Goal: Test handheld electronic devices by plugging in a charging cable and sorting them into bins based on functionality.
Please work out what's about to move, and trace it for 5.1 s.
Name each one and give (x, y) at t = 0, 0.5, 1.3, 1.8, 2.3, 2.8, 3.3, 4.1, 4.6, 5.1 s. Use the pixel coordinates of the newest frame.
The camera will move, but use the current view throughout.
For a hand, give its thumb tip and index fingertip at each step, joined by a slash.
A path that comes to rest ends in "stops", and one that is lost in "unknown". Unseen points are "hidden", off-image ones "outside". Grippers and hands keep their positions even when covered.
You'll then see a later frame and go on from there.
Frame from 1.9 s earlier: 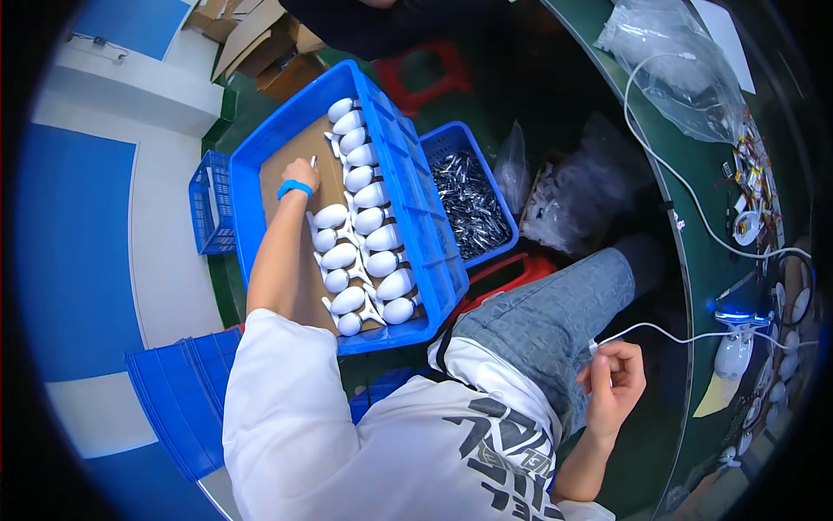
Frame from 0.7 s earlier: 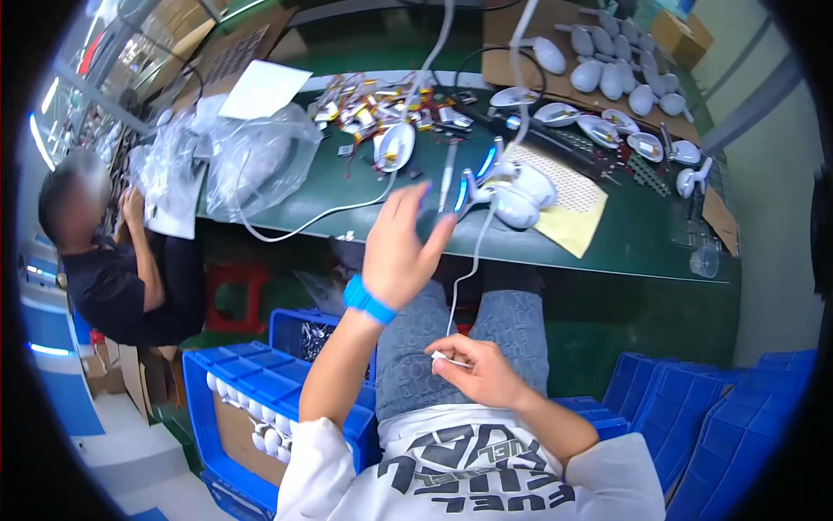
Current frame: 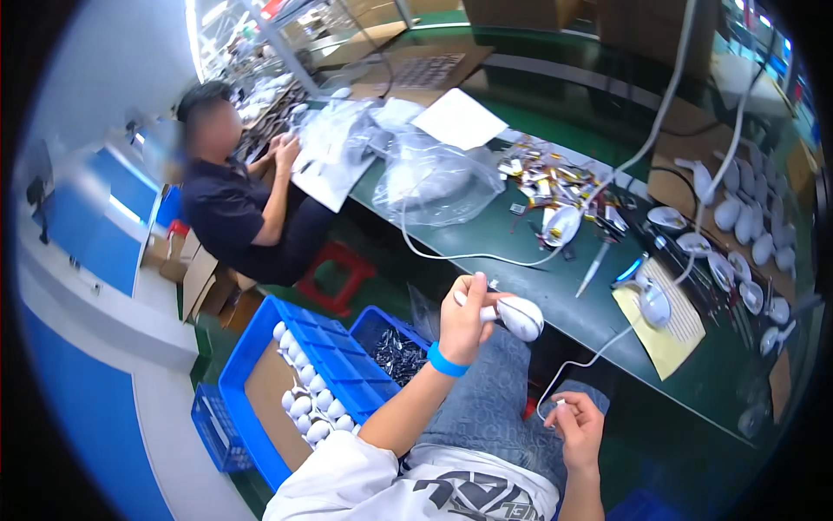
white charging cable: (599, 353) (589, 335) (591, 340) (592, 341) (592, 340) (594, 341) (583, 350) (537, 342) (568, 333) (604, 354)
white handheld massager: (510, 314) (477, 346) (523, 363) (510, 355) (513, 365) (516, 365) (297, 334) (276, 391) hidden hidden
left hand: (482, 278)/(486, 284) (459, 306)/(467, 295) (508, 356)/(526, 343) (497, 350)/(507, 336) (504, 366)/(511, 347) (513, 367)/(517, 349) (298, 340)/(291, 332) (267, 395)/(269, 391) (273, 357)/(268, 348) (624, 268)/(621, 243)
right hand: (560, 406)/(553, 400) (512, 399)/(522, 387) (543, 400)/(552, 394) (553, 401)/(562, 392) (553, 399)/(558, 387) (555, 391)/(558, 382) (560, 378)/(560, 369) (479, 368)/(481, 361) (483, 388)/(484, 379) (529, 438)/(530, 428)

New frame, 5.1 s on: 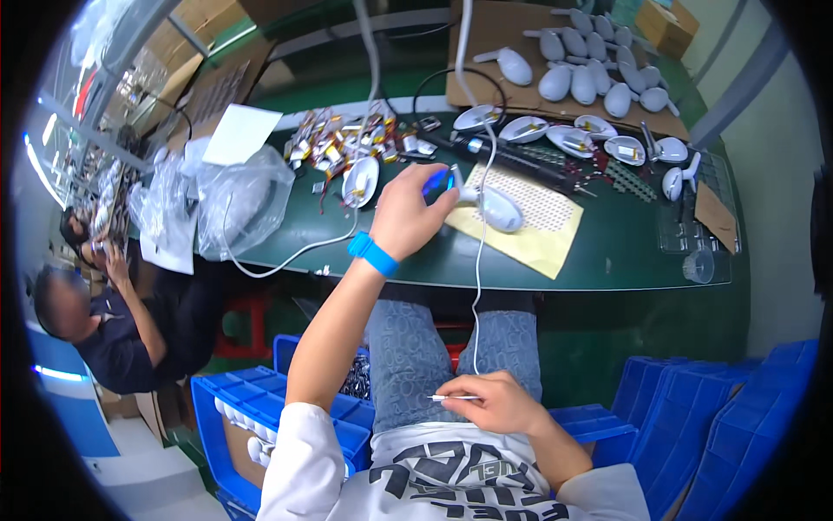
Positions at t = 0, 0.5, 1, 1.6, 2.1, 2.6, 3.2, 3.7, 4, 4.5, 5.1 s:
white charging cable: (479, 289) (515, 281) (479, 297) (450, 302) (437, 301) (442, 294) (343, 336) (318, 330) (349, 325) (322, 316) (593, 338)
white handheld massager: (489, 204) (412, 207) (391, 336) (390, 346) (388, 352) (392, 349) (209, 438) (238, 435) (245, 438) hidden hidden
left hand: (453, 197)/(442, 173) (373, 209)/(375, 213) (365, 317)/(381, 307) (358, 325)/(371, 314) (355, 327)/(369, 319) (359, 329)/(370, 321) (211, 448)/(208, 442) (240, 434)/(239, 435) (245, 443)/(246, 441) (212, 430)/(208, 424) (246, 332)/(238, 312)
right hand: (447, 403)/(443, 392) (471, 380)/(468, 370) (444, 376)/(441, 365) (449, 361)/(448, 350) (432, 370)/(428, 360) (435, 359)/(434, 356) (373, 361)/(366, 356) (355, 373)/(349, 370) (372, 370)/(367, 364) (313, 483)/(271, 477) outside

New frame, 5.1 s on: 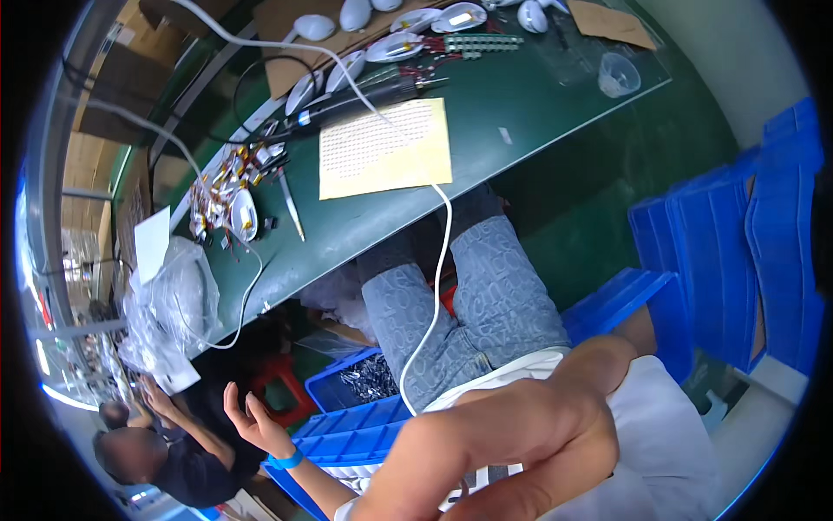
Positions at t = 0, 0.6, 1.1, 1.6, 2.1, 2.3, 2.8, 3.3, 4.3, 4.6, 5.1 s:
white charging cable: (446, 234) (432, 72) (263, 12) (359, 88) stops
left hand: (247, 398)/(232, 386) (304, 380)/(304, 372) (434, 360)/(425, 345) (441, 390)/(440, 382) (435, 365)/(439, 360) (423, 336)/(413, 335) (408, 322)/(375, 336) (445, 377)/(445, 358) (455, 374)/(454, 365) (457, 370)/(455, 350) (446, 354)/(445, 332)
right hand: outside (423, 426)/(314, 368) (330, 177)/(289, 174) (539, 257)/(536, 251) (560, 260)/(559, 255) (556, 262)/(555, 256) (545, 256)/(545, 249) (504, 351)/(491, 336) (474, 362)/(475, 348) (466, 359)/(467, 346) (460, 357)/(456, 348)

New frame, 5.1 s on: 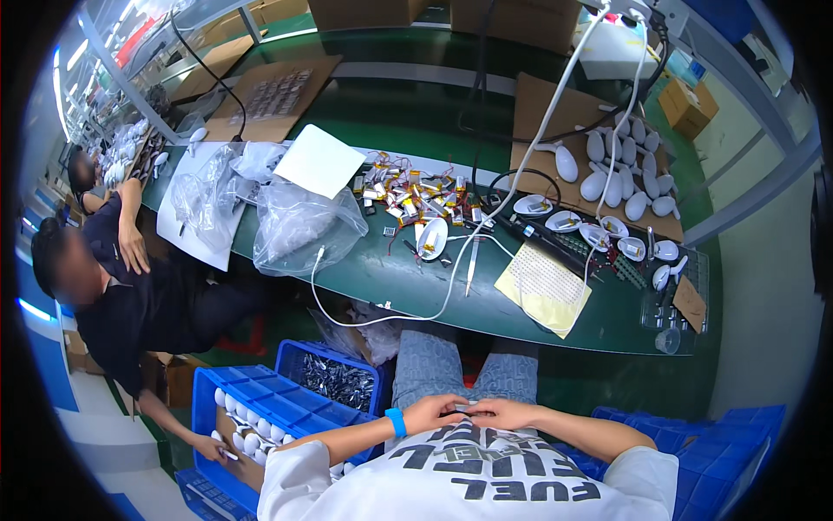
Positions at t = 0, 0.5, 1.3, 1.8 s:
left hand: (462, 418)/(468, 403) (471, 417)/(481, 398) (457, 420)/(461, 407) (433, 411)/(441, 406)
right hand: (472, 425)/(465, 417) (484, 417)/(476, 407) (479, 415)/(475, 409) (456, 409)/(455, 401)

